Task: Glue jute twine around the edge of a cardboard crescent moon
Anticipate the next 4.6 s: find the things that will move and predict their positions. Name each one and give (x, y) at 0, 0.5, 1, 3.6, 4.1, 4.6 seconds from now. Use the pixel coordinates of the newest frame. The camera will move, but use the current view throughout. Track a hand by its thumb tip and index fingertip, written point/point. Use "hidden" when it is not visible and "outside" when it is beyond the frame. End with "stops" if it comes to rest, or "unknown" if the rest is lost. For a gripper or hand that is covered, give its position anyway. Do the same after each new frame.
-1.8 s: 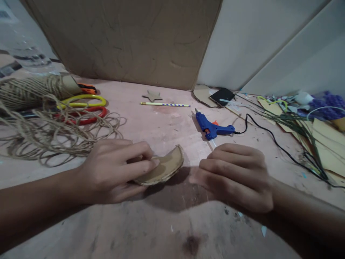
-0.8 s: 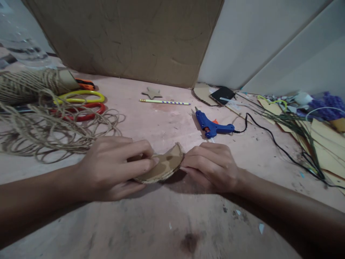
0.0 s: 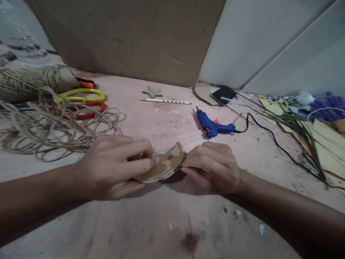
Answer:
cardboard crescent moon: (164, 165) (164, 166) (165, 163) (139, 137) (135, 161) (133, 206)
jute twine strand: (163, 176) (163, 177) (157, 181) (129, 136) (145, 218) hidden
left hand: (152, 173)/(149, 168) (154, 177)/(148, 172) (147, 169)/(147, 165) (124, 134)/(113, 148) (131, 232)/(127, 250) unknown
right hand: (180, 168)/(180, 167) (184, 164)/(181, 170) (241, 138)/(246, 160) (166, 161)/(164, 165) unknown

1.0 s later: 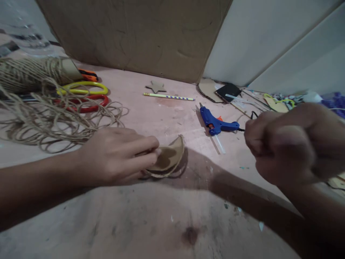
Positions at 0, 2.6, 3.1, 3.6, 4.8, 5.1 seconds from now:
cardboard crescent moon: (168, 158) (142, 132) (138, 154) (136, 198) (175, 156) (168, 153)
jute twine strand: (160, 176) (132, 131) (148, 210) hidden (143, 166) (145, 163)
left hand: (150, 164)/(149, 160) (127, 128)/(115, 142) (134, 223)/(131, 240) unknown
right hand: (246, 134)/(250, 158) (168, 156)/(166, 160) unknown

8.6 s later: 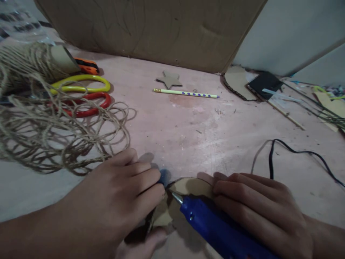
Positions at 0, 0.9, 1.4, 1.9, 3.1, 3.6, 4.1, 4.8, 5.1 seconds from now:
cardboard crescent moon: (182, 194) (184, 195) (185, 193) (185, 193) (185, 193) (185, 193) (185, 192) (183, 193) (163, 252)
blue hot glue gun: (224, 232) (223, 236) (227, 233) (227, 237) (228, 235) (228, 237) (229, 237) (229, 237) (273, 246)
left hand: (160, 227)/(166, 206) (165, 215)/(150, 215) (169, 213)/(151, 213) (170, 214)/(151, 217) (167, 211)/(150, 214) (171, 212)/(151, 212) (165, 209)/(148, 215) (167, 221)/(155, 212) (144, 199)/(146, 211)
right hand: (237, 219)/(209, 205) (235, 218)/(211, 211) (238, 213)/(213, 210) (239, 220)/(218, 217) (237, 217)/(216, 214) (234, 215)/(213, 214) (232, 213)/(215, 215) (231, 212)/(216, 215) (266, 220)/(242, 213)

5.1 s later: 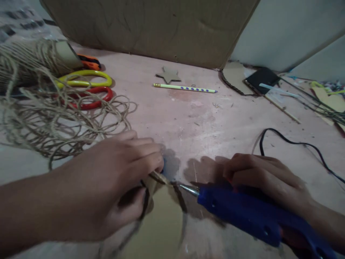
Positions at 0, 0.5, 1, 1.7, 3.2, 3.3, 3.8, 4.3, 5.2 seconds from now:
cardboard crescent moon: (161, 224) (141, 213) stops
blue hot glue gun: (259, 219) (242, 206) (236, 194) (236, 197) (238, 198) (238, 198) (240, 200) (242, 203) (244, 207)
jute twine strand: (158, 177) (160, 164) stops
left hand: (144, 184)/(146, 192) (149, 162)/(163, 166) (155, 162)/(162, 166) stops
right hand: (253, 197)/(234, 195) (225, 209)/(222, 197) (216, 195)/(216, 190) (216, 194)/(217, 188) (215, 189)/(211, 186) (217, 191)/(214, 189) (217, 193)/(213, 187) (215, 197)/(215, 190) (218, 206)/(221, 197)

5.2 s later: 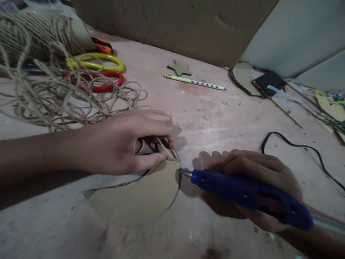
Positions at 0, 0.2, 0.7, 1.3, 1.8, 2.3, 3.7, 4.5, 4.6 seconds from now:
blue hot glue gun: (250, 196) (251, 197) (252, 199) (254, 201) (254, 203) hidden (258, 218) (254, 223) (253, 222)

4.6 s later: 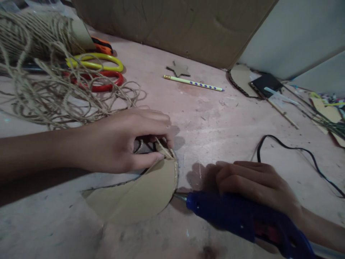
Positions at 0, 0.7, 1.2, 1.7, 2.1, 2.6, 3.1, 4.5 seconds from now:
cardboard crescent moon: (146, 193) (144, 193) (192, 164) (200, 164) (201, 164) (202, 161) (199, 159) (200, 157)
blue hot glue gun: (247, 219) (244, 120) (241, 120) stops
jute twine strand: (163, 150) (160, 151) (53, 152) (194, 205) (185, 197) (187, 176) stops
left hand: (162, 150)/(170, 153) (160, 153)/(167, 156) (169, 174)/(144, 178) (174, 210)/(159, 221) (174, 194)/(174, 202) (188, 164)/(180, 170) (180, 162)/(176, 174) (181, 159)/(174, 169)
right hand: (220, 199)/(223, 204) (237, 127)/(235, 110) (202, 204)/(201, 174) (222, 152)/(221, 171) (217, 189)/(213, 196) (219, 197)/(207, 204) (217, 202)/(203, 203) (215, 203)/(199, 194)

